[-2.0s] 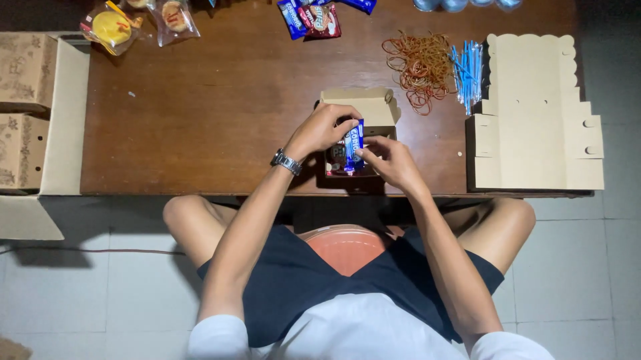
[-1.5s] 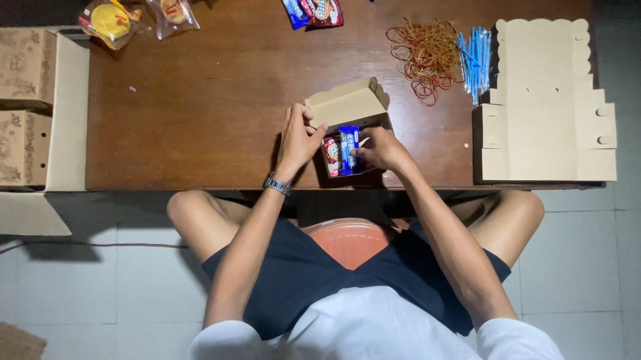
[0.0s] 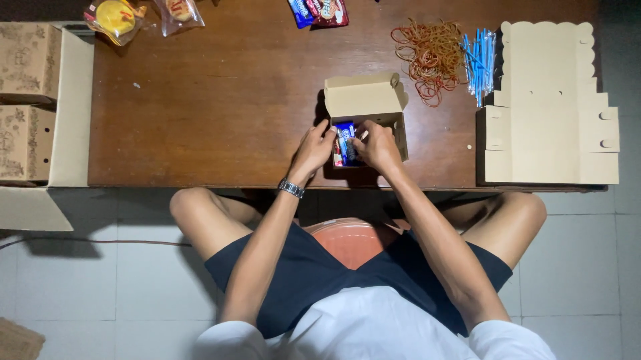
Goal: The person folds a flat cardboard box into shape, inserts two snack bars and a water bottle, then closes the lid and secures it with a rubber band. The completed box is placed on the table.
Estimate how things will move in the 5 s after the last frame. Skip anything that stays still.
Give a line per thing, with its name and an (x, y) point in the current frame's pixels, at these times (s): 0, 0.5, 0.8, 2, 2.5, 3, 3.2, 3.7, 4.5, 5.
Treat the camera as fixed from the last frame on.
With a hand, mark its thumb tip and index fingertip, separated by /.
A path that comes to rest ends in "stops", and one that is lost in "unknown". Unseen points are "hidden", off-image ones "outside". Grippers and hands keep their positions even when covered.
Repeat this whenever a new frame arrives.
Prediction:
clear plastic water cup: hidden hidden hidden outside outside outside outside (391, 96) (384, 144) (381, 149)
left hand: (333, 129)/(327, 121) (338, 131)/(329, 124) (337, 131)/(331, 123) (436, 40)/(440, 40) outside outside outside (407, 80)/(409, 52) (379, 124)/(378, 113) (373, 129)/(374, 125)
right hand: (351, 143)/(355, 138) (345, 136)/(354, 141) (346, 136)/(355, 141) (442, 46)/(437, 46) outside outside outside (418, 81)/(412, 60) (388, 121)/(385, 114) (380, 128)/(386, 124)

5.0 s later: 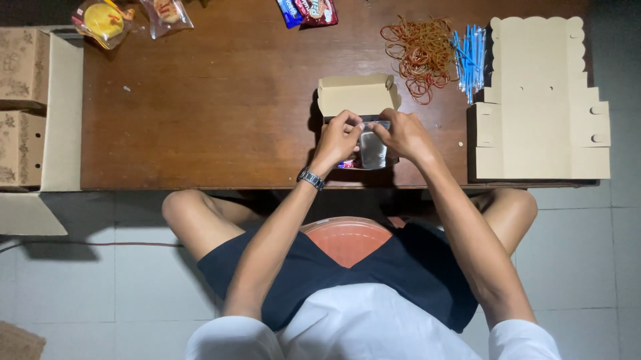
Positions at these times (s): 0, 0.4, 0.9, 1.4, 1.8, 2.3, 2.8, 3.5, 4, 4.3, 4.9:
blue wrapped straw: hidden hidden hidden hidden hidden hidden hidden (486, 62) (373, 108) (354, 140) (342, 142)
left hand: (363, 127)/(364, 123) (362, 127)/(360, 124) (366, 127)/(362, 122) (364, 134)/(369, 124) (366, 145)/(372, 124) (378, 143)/(380, 126) (373, 132)/(372, 125) (361, 131)/(361, 125) (359, 133)/(363, 106) (344, 141)/(348, 139) (327, 135)/(327, 121)
right hand: (370, 125)/(377, 121) (370, 127)/(379, 123) (386, 130)/(384, 126) (376, 138)/(375, 124) (376, 140)/(376, 125) (457, 66)/(461, 59) (470, 69)/(471, 64) (506, 66)/(506, 60) (395, 120)/(389, 113) (362, 147)/(357, 140) (355, 156)/(353, 152)

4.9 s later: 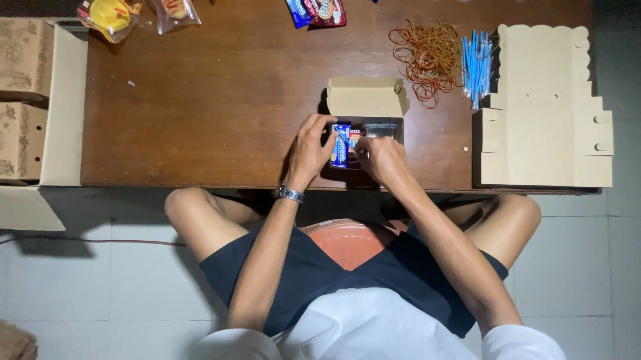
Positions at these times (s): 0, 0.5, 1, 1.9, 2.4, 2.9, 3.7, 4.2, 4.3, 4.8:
brown cardboard snack box: (366, 128) (366, 128) (366, 131) (372, 141) stops
left hand: (335, 134)/(336, 120) (322, 120)/(318, 114) (328, 101)/(326, 99) (322, 126)/(335, 116) (334, 143)/(335, 132) (340, 149)/(328, 132) (339, 150)/(328, 139) stops
right hand: (361, 157)/(359, 152) (384, 130)/(381, 123) (409, 95)/(408, 97) (423, 138)/(410, 113) (408, 145)/(411, 134) (402, 150)/(409, 136) (401, 151)/(407, 137) (401, 154)/(409, 139) (401, 155)/(408, 139) (399, 156)/(404, 145)

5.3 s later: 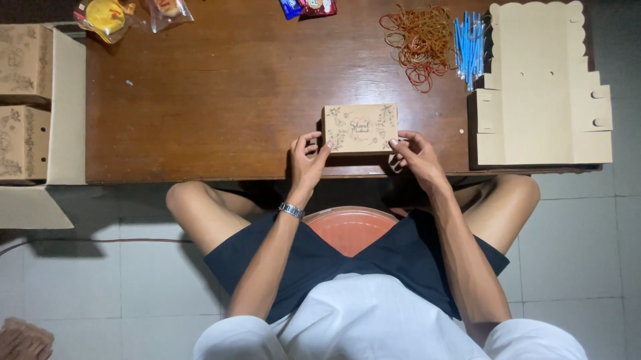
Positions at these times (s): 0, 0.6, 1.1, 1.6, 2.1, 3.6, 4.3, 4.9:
left hand: (330, 145)/(318, 133) (363, 132)/(363, 105) (357, 137)/(340, 106) (363, 157)/(349, 112) (356, 166)/(354, 122) (312, 126)/(312, 123) (325, 119)/(324, 123) (343, 156)/(340, 163)
right hand: (391, 141)/(398, 135) (366, 133)/(368, 107) (365, 139)/(388, 101) (361, 161)/(389, 103) (372, 170)/(403, 104) (386, 129)/(388, 128) (332, 96)/(335, 97) (347, 87)/(348, 86)

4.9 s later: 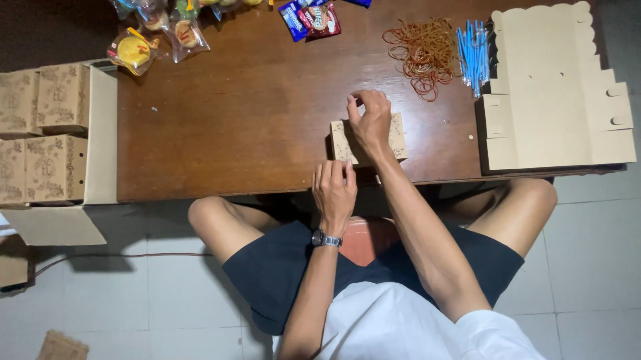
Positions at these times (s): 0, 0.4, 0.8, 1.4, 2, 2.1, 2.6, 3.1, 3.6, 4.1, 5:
rubber band: hidden hidden hidden hidden hidden hidden (447, 51) (419, 105) (416, 135) (415, 148) (386, 148)
left hand: (348, 164)/(346, 171) (395, 124)/(399, 105) (393, 126)/(397, 104) (394, 124)/(396, 102) (395, 123)/(396, 101) (395, 122)/(397, 101) (394, 122)/(395, 98) (417, 112)/(414, 79) (416, 137)/(418, 122) (375, 121)/(367, 139) (384, 133)/(407, 134)
right hand: (350, 98)/(351, 96) (401, 105)/(402, 106) (399, 113)/(400, 115) (402, 148)/(404, 151) (419, 88)/(420, 87) (414, 82)/(418, 81) (448, 35)/(449, 45) (424, 103)/(424, 105) (422, 132)/(422, 134) (448, 138)/(446, 145) (377, 157)/(409, 154)

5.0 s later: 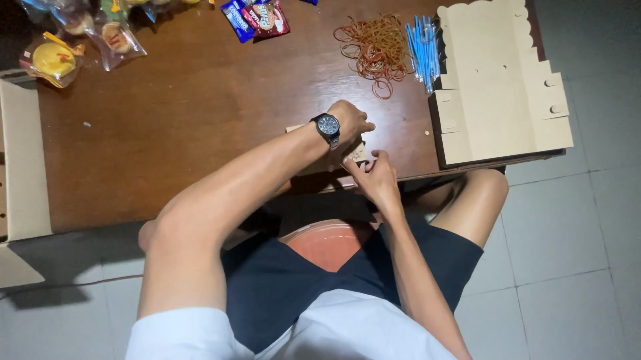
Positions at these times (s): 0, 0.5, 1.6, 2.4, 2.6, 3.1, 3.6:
rubber band: (349, 152) (345, 159) (344, 157) (344, 156) (339, 157) (331, 162) (330, 154)
left hand: (345, 137)/(368, 136) (342, 148)/(360, 136) (336, 169)/(351, 130) (342, 160)/(356, 130) (343, 156)/(353, 126) (344, 155)/(352, 124) (343, 149)/(339, 121)
right hand: (339, 163)/(372, 156) (349, 151)/(355, 158) (344, 153)/(361, 152) (346, 154)/(359, 150) (345, 153)/(356, 149) (346, 150)/(356, 147) (349, 148)/(360, 137)

